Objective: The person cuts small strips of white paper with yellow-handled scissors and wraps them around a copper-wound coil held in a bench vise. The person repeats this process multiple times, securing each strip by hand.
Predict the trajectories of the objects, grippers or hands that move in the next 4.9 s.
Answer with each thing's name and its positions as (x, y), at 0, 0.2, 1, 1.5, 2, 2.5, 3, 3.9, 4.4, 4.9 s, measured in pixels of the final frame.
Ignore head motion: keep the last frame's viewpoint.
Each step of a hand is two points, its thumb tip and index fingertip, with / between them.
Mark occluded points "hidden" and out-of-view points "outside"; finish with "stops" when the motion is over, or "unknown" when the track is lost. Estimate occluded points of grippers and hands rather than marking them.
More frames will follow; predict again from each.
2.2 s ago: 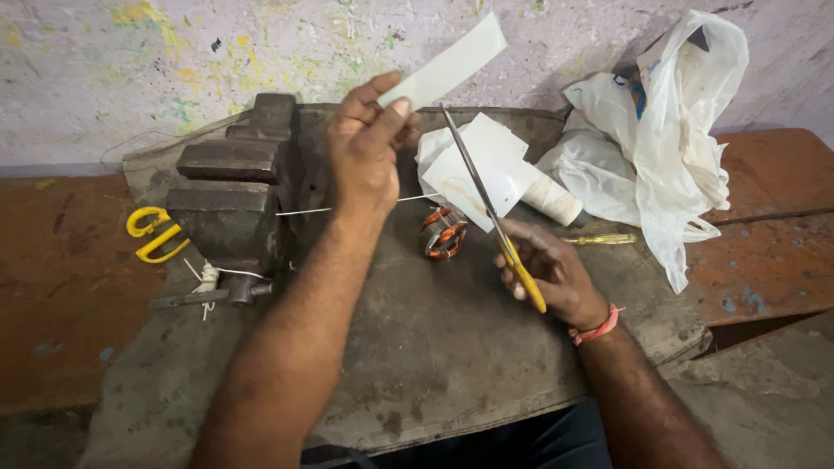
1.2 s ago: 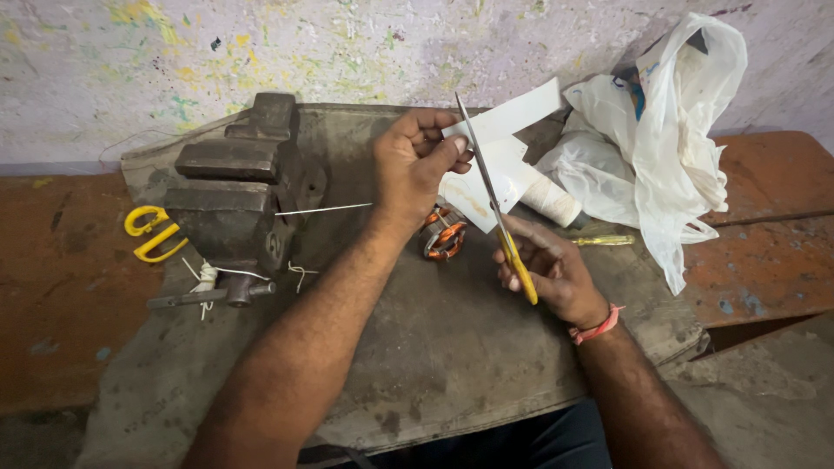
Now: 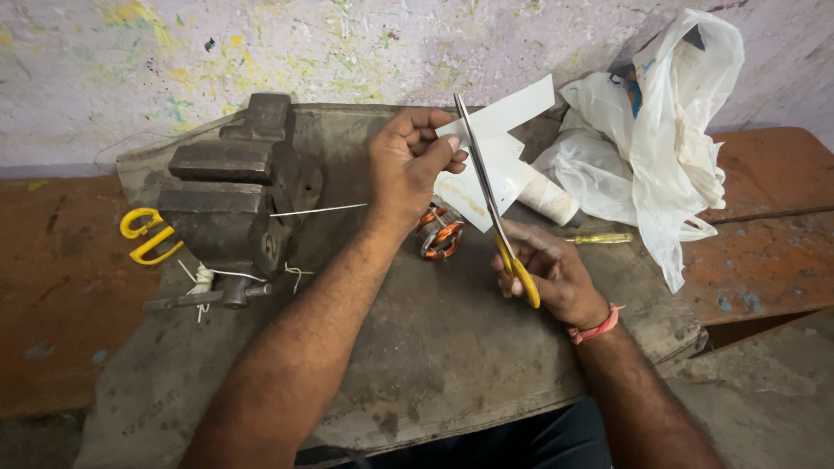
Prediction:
large yellow-handled scissors: (499, 227) (499, 227) (497, 228) (593, 201) (592, 204) (595, 221) (598, 236) stops
long white paper strip: (496, 113) (495, 113) (485, 113) (496, 210) stops
stained white paper sheet: (485, 180) (485, 180) (485, 180) (485, 180) (485, 180) (558, 143) (560, 181) stops
small white paper piece: hidden hidden hidden hidden hidden hidden (506, 192) (474, 228) (460, 244) (455, 241)
left hand: (451, 138)/(449, 123) (450, 137)/(448, 122) (449, 137)/(447, 123) (443, 148)/(440, 139) (438, 174)/(433, 168) (477, 182)/(474, 173) (489, 196)/(488, 187) (465, 219)/(439, 167) (461, 217)/(449, 173) (461, 216)/(450, 180)
right hand: (513, 283)/(500, 225) (513, 283)/(499, 226) (511, 282)/(499, 227) (575, 220)/(593, 203) (580, 239)/(590, 234) (564, 169)/(560, 161) (526, 210)/(543, 174) (472, 258)/(463, 244) (478, 275)/(465, 257) (472, 270)/(459, 251)

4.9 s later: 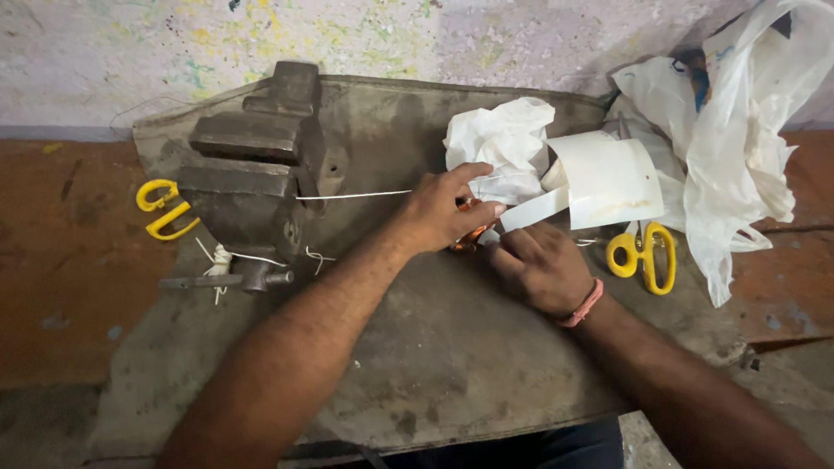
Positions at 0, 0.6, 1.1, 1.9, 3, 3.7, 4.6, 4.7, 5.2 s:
small white paper piece: (489, 237) hidden hidden hidden (510, 221) (493, 232) (491, 230) (492, 228) (494, 220)
left hand: (498, 211)/(487, 170) (499, 212)/(486, 175) (496, 201)/(490, 176) (500, 207)/(490, 181) (497, 200)/(483, 205) (496, 197)/(480, 200) (496, 199)/(483, 199) (496, 197)/(484, 199) (494, 193)/(483, 201)
right hand: (506, 270)/(494, 249) (509, 257)/(510, 245) (503, 233)/(501, 223) (504, 229)/(503, 226) (516, 234)/(519, 212) (517, 256)/(498, 237) (510, 251)/(503, 241) (508, 240)/(505, 234) (508, 229)/(507, 225)

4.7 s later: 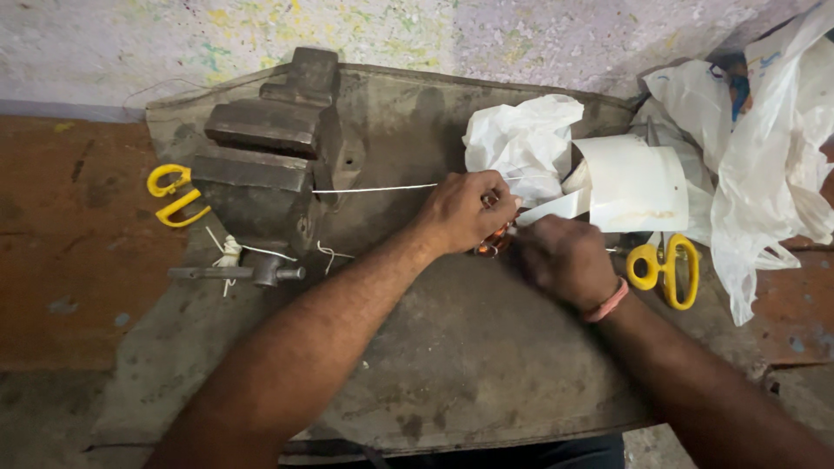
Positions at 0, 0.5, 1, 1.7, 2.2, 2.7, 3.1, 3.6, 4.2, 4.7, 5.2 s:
right hand: (527, 246)/(525, 240) (528, 234)/(528, 230) (519, 247)/(518, 242) (521, 237)/(520, 232) (525, 237)/(517, 229) (523, 231)/(525, 226) (532, 233)/(524, 227) (520, 238)/(511, 231) stops

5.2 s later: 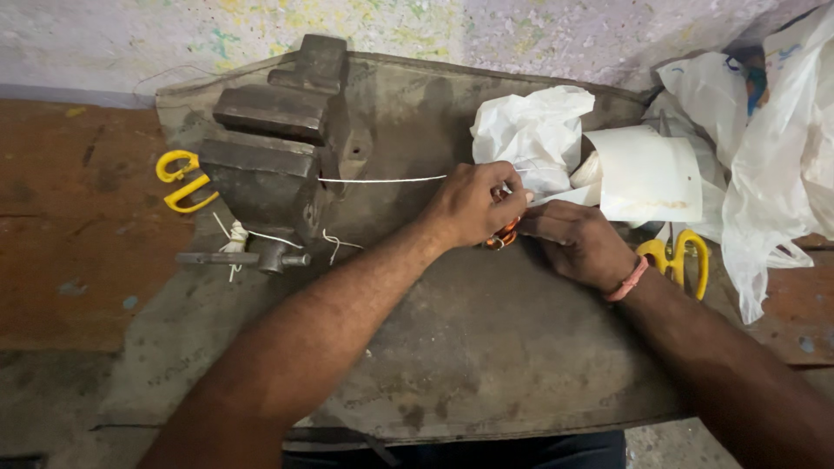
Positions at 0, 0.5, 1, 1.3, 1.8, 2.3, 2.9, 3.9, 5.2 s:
left hand: (527, 197)/(514, 193) (526, 193)/(516, 189) (527, 196)/(515, 195) (528, 194)/(518, 192) (529, 192)/(516, 195) (531, 194)/(513, 195) (535, 201)/(510, 196) (519, 224)/(498, 199) (520, 231)/(508, 191)
right hand: (539, 238)/(517, 227) (539, 246)/(516, 227) (534, 255)/(515, 228) (536, 257)/(513, 227) (530, 251)/(512, 230) (537, 248)/(517, 229) (532, 244)/(514, 230) stops

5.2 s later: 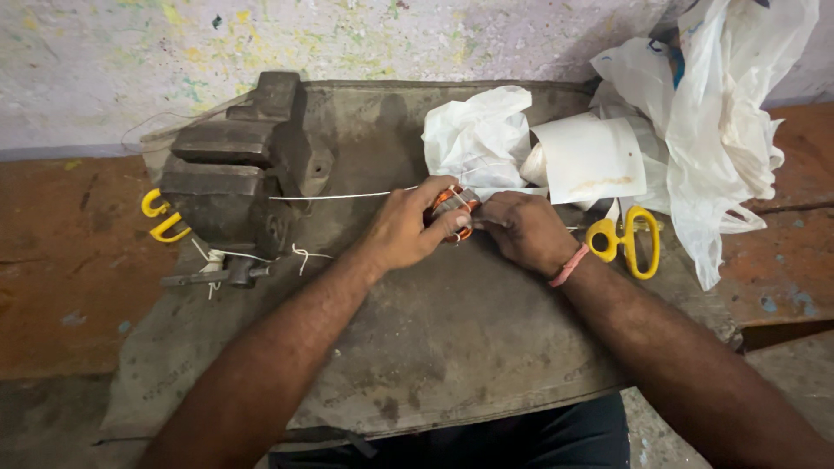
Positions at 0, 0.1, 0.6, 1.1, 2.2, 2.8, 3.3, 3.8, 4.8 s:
left hand: (465, 219)/(455, 184) (465, 216)/(457, 181) (464, 211)/(459, 186) (465, 216)/(458, 187) (461, 212)/(460, 167) (463, 212)/(468, 175) (465, 210)/(468, 181) (456, 204)/(450, 157) (459, 213)/(450, 154)
right hand: (487, 227)/(479, 221) (488, 226)/(479, 220) (486, 222)/(477, 218) (491, 225)/(479, 220) (492, 251)/(475, 221) (492, 257)/(476, 221) (491, 260)/(474, 220) (497, 220)/(499, 210) (487, 235)/(484, 195)

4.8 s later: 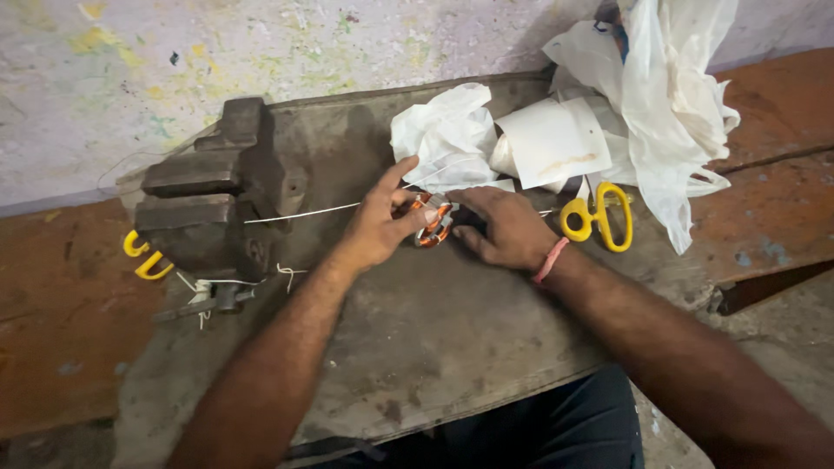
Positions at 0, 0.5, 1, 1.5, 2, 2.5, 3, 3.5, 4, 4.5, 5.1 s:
small white paper piece: hidden hidden hidden hidden hidden hidden hidden (448, 225) (446, 224) (455, 228) (436, 237)
left hand: (431, 216)/(416, 161) (431, 215)/(415, 165) (431, 212)/(418, 167) (434, 216)/(417, 166) (433, 218)/(425, 188) (440, 221)/(433, 209) (438, 219)/(427, 214) (435, 219)/(427, 215) (434, 219)/(422, 214) (432, 221)/(426, 211) (435, 225)/(435, 219)
right hand: (460, 233)/(452, 195) (465, 235)/(453, 194) (465, 238)/(453, 193) (469, 234)/(457, 205) (460, 227)/(462, 217) (452, 227)/(465, 222) (451, 228)/(458, 224) (460, 231)/(458, 224) (452, 230)/(463, 223) (464, 237)/(471, 231) (465, 242)/(471, 228)

